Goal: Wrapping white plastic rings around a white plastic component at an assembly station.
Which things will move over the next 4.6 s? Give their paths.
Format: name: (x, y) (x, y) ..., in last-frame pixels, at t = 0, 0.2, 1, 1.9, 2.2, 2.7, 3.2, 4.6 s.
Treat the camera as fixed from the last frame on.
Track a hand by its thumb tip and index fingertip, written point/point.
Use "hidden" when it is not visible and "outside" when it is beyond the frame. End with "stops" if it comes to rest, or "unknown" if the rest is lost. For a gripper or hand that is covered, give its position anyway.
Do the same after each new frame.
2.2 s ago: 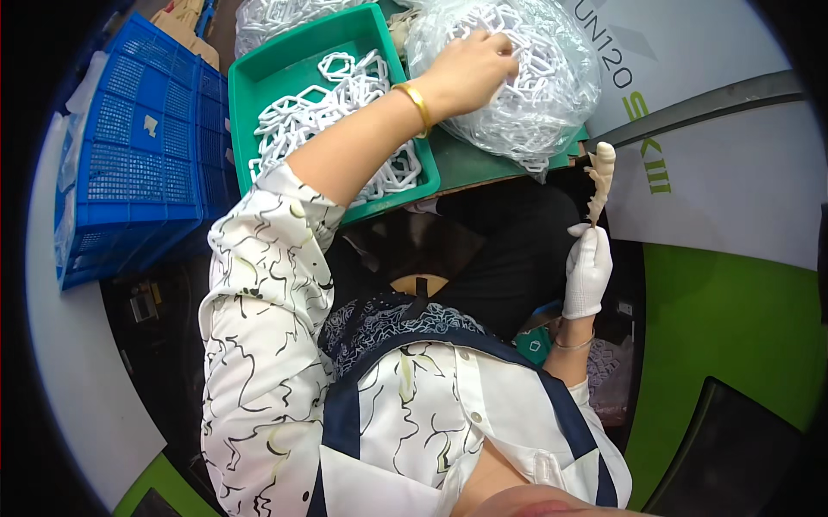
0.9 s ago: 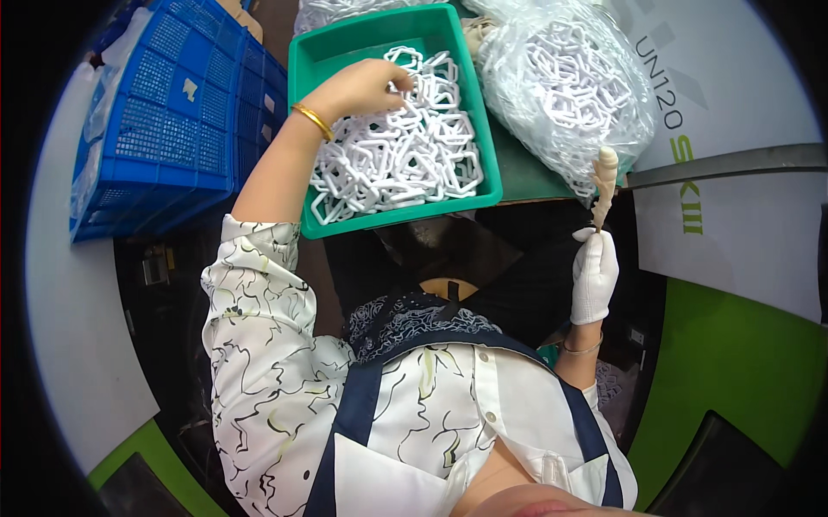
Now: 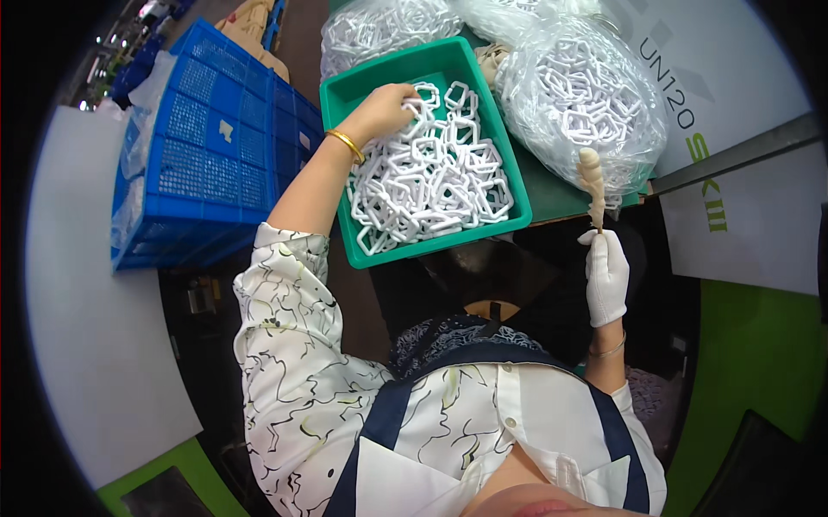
cream tape-wrapped stick tool: (595, 189) (596, 189) (589, 196) (533, 200) (572, 180) (565, 175) (598, 232) (633, 190)
bunch of white plastic rings: (417, 106) (451, 93) (437, 98) (524, 216) (543, 222) (550, 229) (541, 207) (554, 212)
left hand: (412, 113)/(417, 102) (447, 95)/(452, 83) (432, 101)/(439, 89) (535, 199)/(545, 181) (544, 191)/(566, 189) (537, 220)/(559, 193) (557, 197)/(575, 189) (553, 205)/(570, 187)
right hand: (601, 234)/(586, 242) (602, 236)/(586, 242) (596, 244)/(582, 247) (560, 247)/(554, 243) (537, 252)/(566, 217) (544, 255)/(557, 237) (600, 272)/(595, 262) (584, 236)/(600, 231)

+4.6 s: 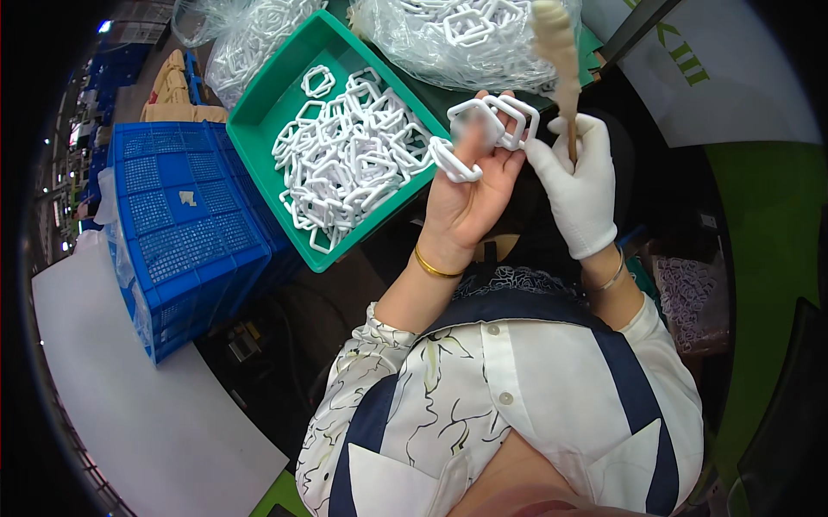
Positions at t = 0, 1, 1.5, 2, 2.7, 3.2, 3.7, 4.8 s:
cream tape-wrapped stick tool: (564, 67) (548, 93) (571, 107) (593, 99) (579, 95) (561, 100) (524, 102) (531, 104)
bunch of white plastic rings: (481, 132) (471, 125) (334, 32) hidden hidden hidden hidden hidden
left hand: (474, 125)/(489, 96) (458, 120)/(476, 88) (330, 30)/outside outside (503, 4)/outside (450, 13)/(462, 5) (363, 117)/(363, 97) (358, 84)/(359, 74)
right hand: (528, 144)/(547, 130) (569, 149)/(562, 160) (588, 163)/(570, 180) (605, 146)/(589, 165) (592, 139)/(578, 157) (582, 150)/(568, 167) (549, 149)/(540, 169) (554, 152)/(545, 169)

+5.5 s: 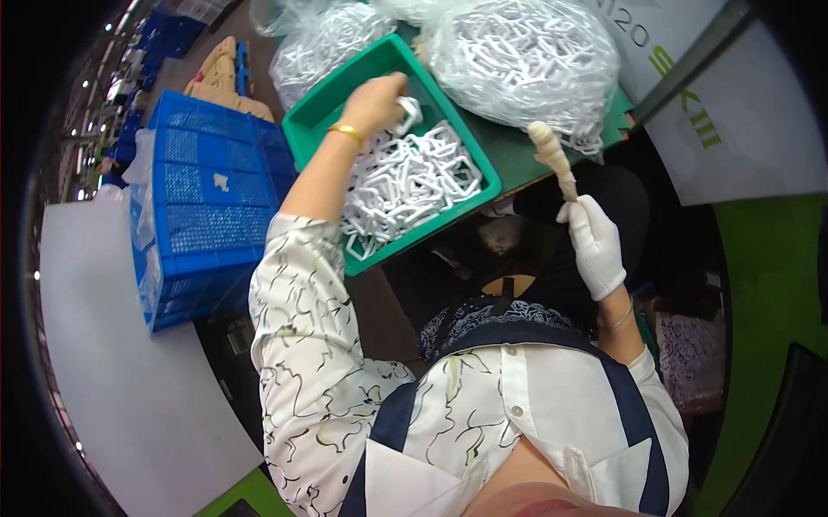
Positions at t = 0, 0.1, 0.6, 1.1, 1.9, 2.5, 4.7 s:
cream tape-wrapped stick tool: (556, 159) (555, 161) (565, 146) (545, 147) (544, 203) (561, 143) (602, 156)
bunch of white plastic rings: (406, 114) (388, 78) (480, 168) (517, 181) (501, 158) (524, 192) (434, 36)
left hand: (397, 101)/(400, 90) (376, 87)/(382, 66) (470, 167)/(486, 140) (517, 167)/(528, 152) (517, 140)/(535, 132) (535, 177)/(555, 159) (444, 23)/outside
right hand: (574, 204)/(564, 218) (571, 205)/(562, 214) (570, 197)/(556, 197) (528, 216)/(543, 176) (578, 223)/(570, 223) (557, 191)/(564, 182) (604, 200)/(587, 211)

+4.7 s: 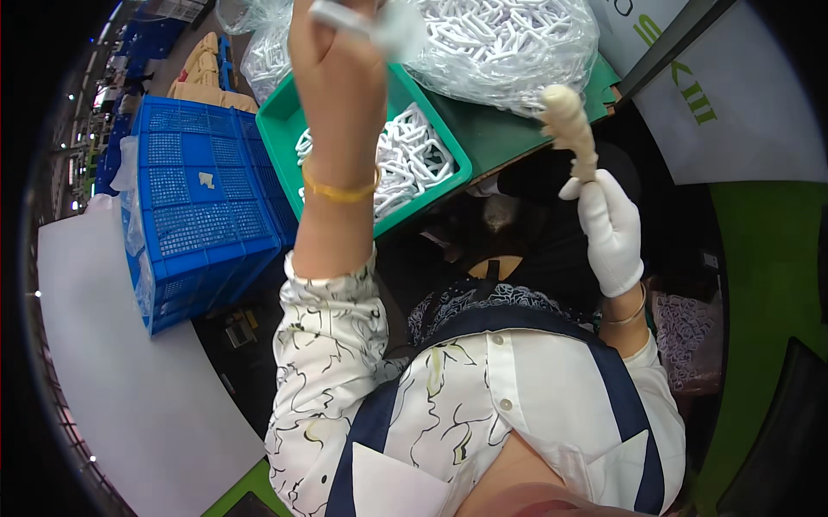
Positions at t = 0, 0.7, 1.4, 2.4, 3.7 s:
cream tape-wrapped stick tool: (576, 133) (561, 134) (540, 138) (537, 144) (529, 121)
bunch of white plastic rings: hidden (347, 89) (329, 113) (360, 115) (513, 171)
left hand: (378, 8)/outside (336, 91)/(331, 75) (324, 115)/(327, 106) (353, 113)/(355, 100) (510, 170)/(519, 150)
right hand: (579, 182)/(562, 194) (573, 174)/(559, 190) (556, 178)/(545, 192) (555, 185)/(546, 199) (505, 196)/(515, 168)

